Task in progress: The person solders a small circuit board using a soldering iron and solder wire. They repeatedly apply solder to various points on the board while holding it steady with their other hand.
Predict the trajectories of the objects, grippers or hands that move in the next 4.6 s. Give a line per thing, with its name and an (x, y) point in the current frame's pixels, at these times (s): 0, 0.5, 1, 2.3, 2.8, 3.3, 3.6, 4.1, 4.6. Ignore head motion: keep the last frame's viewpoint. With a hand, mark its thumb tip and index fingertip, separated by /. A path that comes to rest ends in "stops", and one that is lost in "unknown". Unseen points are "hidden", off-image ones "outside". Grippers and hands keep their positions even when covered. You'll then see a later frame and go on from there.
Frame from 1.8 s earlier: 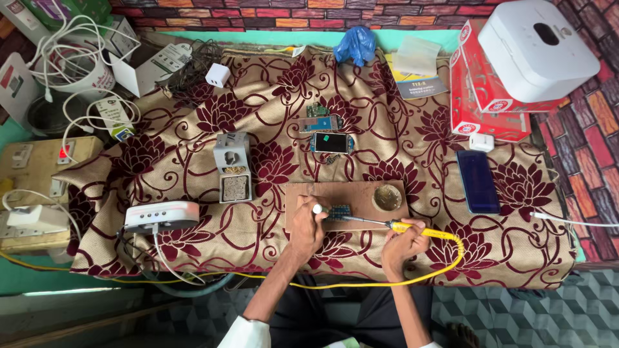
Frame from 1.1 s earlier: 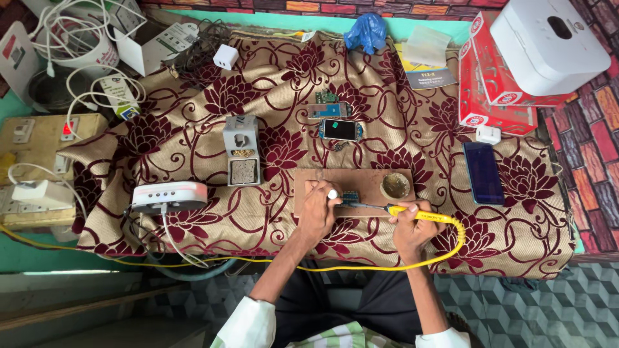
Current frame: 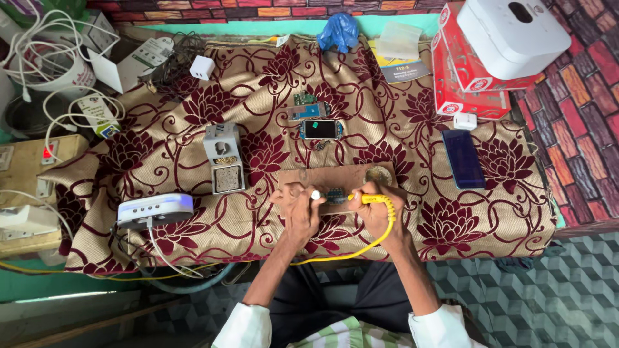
yellow soldering iron: (358, 197) (364, 202) (412, 197) (421, 205) (408, 205) (405, 204) (426, 209) (407, 210) (386, 206)
right hand: (352, 189)/(361, 193) (367, 199)/(372, 198) (410, 207)/(418, 196) (429, 213)/(429, 204) (413, 206)/(415, 200) (408, 206)/(409, 200) (434, 216)/(436, 206) (427, 208)/(410, 207) (403, 201)/(390, 201)

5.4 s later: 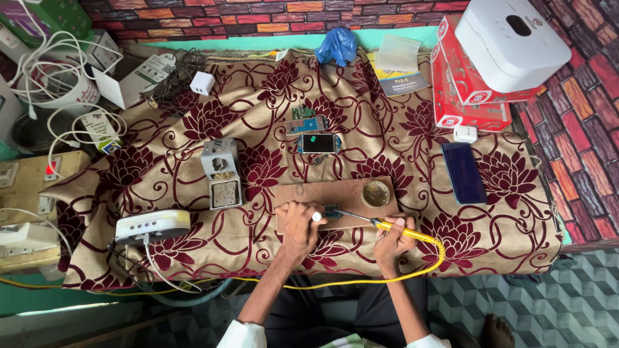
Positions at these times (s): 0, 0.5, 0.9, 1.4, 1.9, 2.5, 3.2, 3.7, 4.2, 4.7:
yellow soldering iron: (385, 225) (385, 224) (397, 223) (414, 234) (409, 225) (414, 222) (436, 235) (424, 237) stops
white-capped solder wire tube: (317, 217) (317, 218) (309, 219) (306, 220) (311, 216) (313, 217) (323, 224) (300, 191) (321, 182) (318, 186)
small blue circuit board: (330, 211) (330, 211) (330, 211) (330, 211) (330, 211) (330, 211) (330, 211) (327, 184) (333, 189) (334, 187)
left hand: (328, 215)/(321, 208) (321, 214)/(319, 211) (311, 215)/(314, 212) (308, 222)/(310, 213) (312, 213)/(313, 212) (315, 216)/(314, 211) (323, 222)/(324, 218) (299, 195)/(299, 191) (320, 185)/(325, 180) (312, 196)/(316, 184)
right hand: (399, 219)/(387, 220) (400, 217)/(388, 219) (411, 226)/(404, 220) (417, 238)/(424, 233) (420, 223)/(423, 232) (430, 219)/(430, 228) (447, 246)/(448, 236) (437, 250)/(437, 236) stops

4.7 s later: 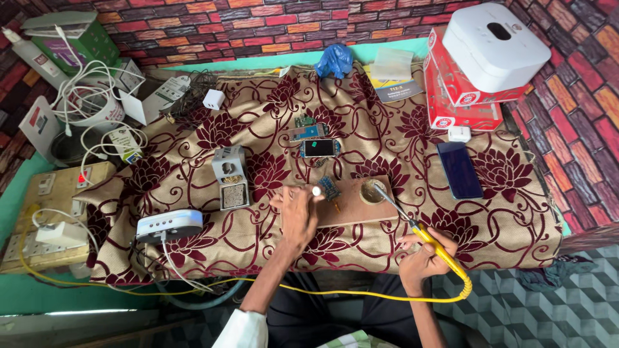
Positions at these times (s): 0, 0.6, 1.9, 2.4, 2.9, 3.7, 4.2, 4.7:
yellow soldering iron: (420, 231) (419, 229) (417, 226) (422, 226) (427, 230) (423, 233) (426, 236) (393, 230)
white-capped solder wire tube: (317, 192) (317, 166) (307, 173) (319, 204) (319, 195) (304, 212) (283, 208) (288, 205)
small blue circuit board: (328, 189) (333, 194) (333, 194) (335, 205) (329, 210) (319, 214) stops
left hand: (313, 202)/(315, 190) (309, 176)/(315, 164) (300, 178)/(309, 170) (310, 209)/(322, 203) (310, 201)/(318, 192) (300, 212)/(304, 211) (278, 210)/(285, 205) (285, 208)/(290, 203)
right hand: (429, 247)/(432, 233) (426, 241)/(429, 231) (429, 239)/(430, 228) (432, 240)/(431, 228) (436, 243)/(436, 230) (435, 247)/(436, 234) (436, 248)/(435, 235) (394, 238)/(401, 225)

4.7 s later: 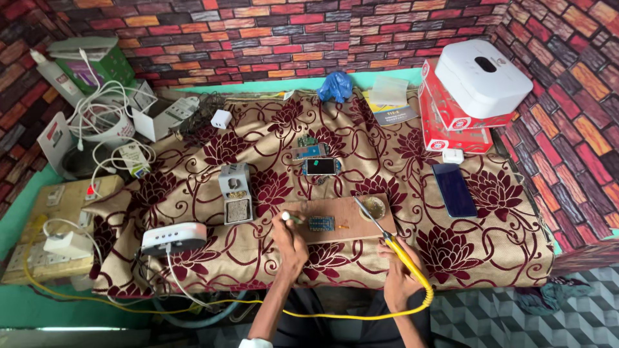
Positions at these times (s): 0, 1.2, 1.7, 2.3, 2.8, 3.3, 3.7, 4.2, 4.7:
yellow soldering iron: (393, 244) (385, 243) (386, 240) (381, 237) (390, 236) (389, 235) (386, 235) (364, 217) (361, 204)
white-capped solder wire tube: (291, 217) (305, 223) (307, 224) (317, 230) (315, 229) (310, 226) stops
left hand: (288, 221)/(294, 216) (302, 225)/(306, 221) (304, 224)/(310, 223) (316, 231)/(317, 226) (312, 233)/(317, 225) (311, 227)/(312, 221) (312, 226)/(313, 222) (312, 227)/(319, 224) (308, 225)/(314, 222)
right hand: (394, 251)/(400, 239) (396, 238)/(392, 235) (400, 236)/(393, 237) (393, 228)/(389, 233) (404, 228)/(397, 232) (404, 228)/(397, 234) (398, 228)/(393, 234) (365, 210)/(372, 222) (351, 197)/(361, 209)

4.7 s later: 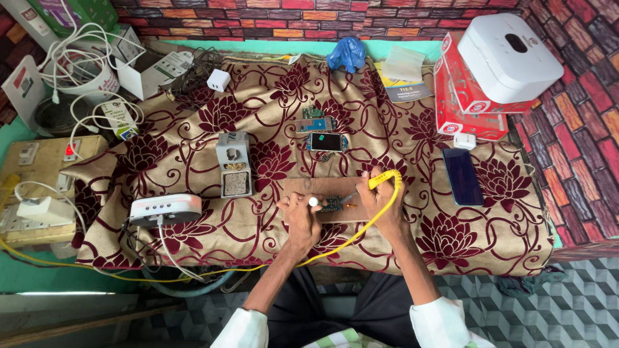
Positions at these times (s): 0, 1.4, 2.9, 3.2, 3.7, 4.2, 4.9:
yellow soldering iron: (371, 185) (375, 190) (416, 215) (431, 210) (413, 206) (416, 212) (396, 239)
white-capped solder wire tube: (314, 202) (310, 201) (313, 202) (308, 204) (306, 197) stops
left hand: (313, 201)/(320, 199) (306, 207)/(316, 202) (307, 205)/(317, 199) (307, 202)/(311, 199) (304, 200)/(307, 192) stops
right hand: (361, 177)/(371, 190) (368, 182)/(378, 196) (431, 207)/(426, 214) (449, 204)/(443, 213) (423, 200)/(421, 211) (432, 204)/(427, 214) (404, 242)/(401, 234)

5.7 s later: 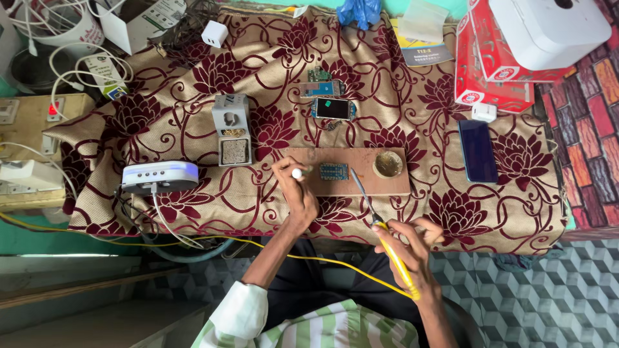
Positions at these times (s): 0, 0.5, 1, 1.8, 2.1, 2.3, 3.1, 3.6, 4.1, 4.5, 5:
yellow soldering iron: (382, 229) (403, 194) (400, 197) (395, 200) (396, 195) (393, 196) (406, 196) (407, 194) (410, 195) stops
white-capped solder wire tube: (301, 173) (309, 168) (314, 167) (310, 172) (306, 166) (313, 161) (308, 164) (311, 177) (336, 177) (320, 154) (315, 148)
left hand: (299, 172)/(305, 166) (306, 170)/(312, 160) (310, 172)/(316, 161) (310, 176)/(310, 165) (303, 171)/(311, 166) (308, 166)/(315, 160) (306, 166)/(313, 162) (309, 178)/(313, 175) (334, 180)/(338, 177) (315, 157)/(323, 151) (310, 154)/(321, 149)
right hand: (386, 242)/(382, 229) (412, 198)/(409, 190) (412, 195)/(404, 194) (408, 195)/(399, 194) (406, 195)/(397, 193) (404, 193)/(396, 194) (423, 196)/(410, 193) (426, 193)/(415, 194) (427, 195)/(417, 194) stops

